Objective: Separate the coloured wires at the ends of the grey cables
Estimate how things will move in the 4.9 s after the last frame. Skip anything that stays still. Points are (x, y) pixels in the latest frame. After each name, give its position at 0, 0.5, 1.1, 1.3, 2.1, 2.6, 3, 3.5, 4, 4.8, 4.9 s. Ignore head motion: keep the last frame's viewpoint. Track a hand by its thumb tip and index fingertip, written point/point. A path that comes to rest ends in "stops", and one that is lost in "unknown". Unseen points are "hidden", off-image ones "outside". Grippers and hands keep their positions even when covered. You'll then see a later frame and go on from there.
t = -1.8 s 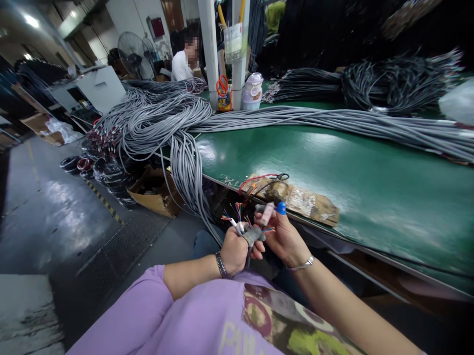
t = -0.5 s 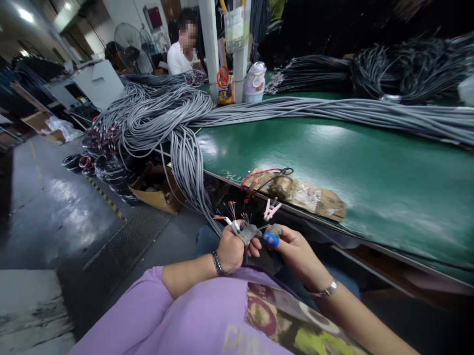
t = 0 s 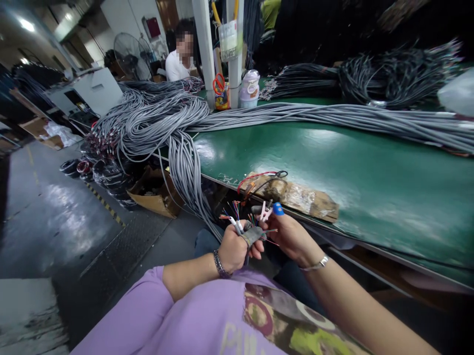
left hand: (262, 227)/(258, 236) (269, 228)/(262, 239) (257, 231)/(252, 243) (261, 236)/(256, 248) (257, 235)/(251, 245) (257, 234)/(252, 244) (256, 227)/(254, 237) (263, 223)/(261, 233) (262, 228)/(260, 239) (254, 225)/(252, 235) (255, 224)/(253, 234)
right hand: (274, 205)/(261, 217) (275, 200)/(260, 212) (264, 238)/(265, 241) (259, 234)/(264, 239) (253, 231)/(256, 238) (258, 229)/(262, 235) (276, 209)/(266, 220) (276, 202)/(256, 217) (282, 205)/(261, 212) (274, 219)/(267, 229) (279, 210)/(264, 221)

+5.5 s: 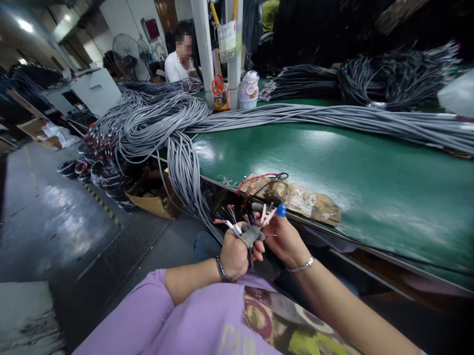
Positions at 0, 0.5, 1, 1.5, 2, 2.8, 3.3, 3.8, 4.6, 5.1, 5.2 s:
bunch of grey cables with coloured wire ends: (236, 230) (235, 233) (229, 233) (230, 235) (228, 235) (240, 231) (232, 238) (230, 241) (234, 235) (226, 232) (223, 231)
left hand: (259, 225)/(257, 237) (259, 230)/(255, 241) (251, 228)/(250, 237) (252, 232)/(251, 241) (252, 235)/(249, 244) (264, 230)/(258, 236) (256, 236)/(251, 244) (258, 248)/(258, 244) (269, 239)/(269, 240) (251, 234)/(251, 235) (248, 231)/(249, 232)
right hand: (279, 207)/(253, 217) (283, 206)/(262, 214) (272, 209)/(263, 219) (258, 232)/(258, 237) (261, 226)/(260, 233) (278, 205)/(258, 218) (264, 240)/(264, 244) (261, 237)/(260, 242) (276, 203)/(258, 212) (285, 213)/(273, 223) (286, 218)/(276, 226)

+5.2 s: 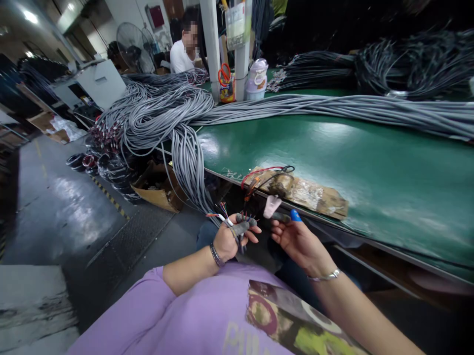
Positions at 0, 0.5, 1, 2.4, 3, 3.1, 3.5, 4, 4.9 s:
bunch of grey cables with coloured wire ends: (227, 222) (230, 227) (245, 237) (227, 227) (222, 222) (223, 223) (229, 219) (242, 214) (235, 225)
left hand: (251, 223)/(253, 224) (251, 225)/(260, 226) (272, 246)/(270, 244) (251, 229)/(247, 237) (246, 221)/(243, 230) (248, 221)/(243, 231) (257, 225)/(248, 234) (270, 226)/(258, 234) (263, 229)/(254, 241)
right hand: (290, 211)/(280, 219) (298, 227)/(287, 230) (264, 241)/(263, 237) (255, 233)/(258, 239) (250, 237)/(258, 245) (252, 235)/(259, 244) (280, 211)/(266, 222) (279, 195)/(266, 205) (264, 226)/(266, 232)

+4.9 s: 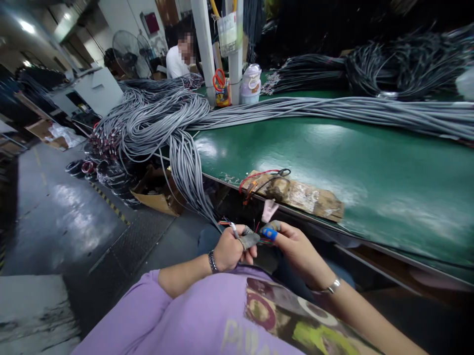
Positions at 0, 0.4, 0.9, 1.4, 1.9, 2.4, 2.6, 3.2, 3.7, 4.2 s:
left hand: (262, 234)/(254, 246) (260, 228)/(252, 237) (267, 229)/(259, 237) (264, 232)/(255, 241) (261, 225)/(255, 237) (262, 224)/(256, 236) (262, 224)/(257, 235) (260, 230)/(255, 240) (261, 233)/(255, 243) (262, 236)/(256, 247)
right hand: (263, 231)/(265, 236) (280, 203)/(265, 214) (274, 200)/(262, 210) (282, 200)/(263, 209) (273, 203)/(265, 212) (273, 204)/(268, 214) (281, 201)/(266, 215) (279, 205)/(264, 217) (267, 226)/(262, 228) (262, 227)/(265, 231)

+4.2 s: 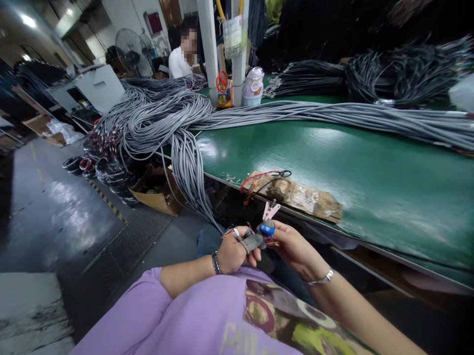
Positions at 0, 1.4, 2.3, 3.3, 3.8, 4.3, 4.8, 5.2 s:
bunch of grey cables with coloured wire ends: (236, 234) (240, 238) (229, 227) (242, 224) (236, 228) (238, 225) (239, 227) (234, 231)
left hand: (263, 235)/(257, 247) (269, 243)/(262, 250) (251, 223)/(248, 233) (269, 228)/(262, 237) (263, 230)/(256, 240) (264, 223)/(261, 234) (264, 224)/(261, 236) (260, 229)/(258, 239)
right hand: (264, 227)/(266, 231) (261, 233)/(264, 238) (264, 230)/(268, 239) (280, 199)/(265, 209) (279, 203)/(266, 211) (278, 200)/(265, 210) (279, 200)/(265, 207) (276, 218)/(267, 226)

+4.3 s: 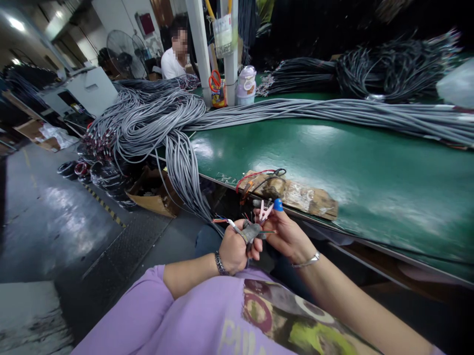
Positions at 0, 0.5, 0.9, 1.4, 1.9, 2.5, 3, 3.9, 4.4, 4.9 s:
bunch of grey cables with coloured wire ends: (234, 226) (235, 228) (230, 232) (231, 234) (230, 229) (237, 226) (231, 233) (237, 236) (228, 233) (227, 232)
left hand: (260, 223)/(258, 234) (260, 224)/(257, 236) (256, 230)/(255, 240) (257, 233)/(257, 245) (257, 226)/(253, 237) (264, 224)/(259, 234) (256, 230)/(253, 240) (266, 242)/(265, 252) (253, 231)/(256, 238) (248, 227)/(249, 237)
right hand: (273, 200)/(261, 209) (274, 199)/(261, 207) (272, 218)/(263, 226) (258, 231)/(258, 235) (276, 203)/(263, 212) (273, 201)/(260, 211) (274, 214)/(263, 225) (258, 233)/(261, 238) (255, 229)/(260, 234) (257, 239)/(264, 244)

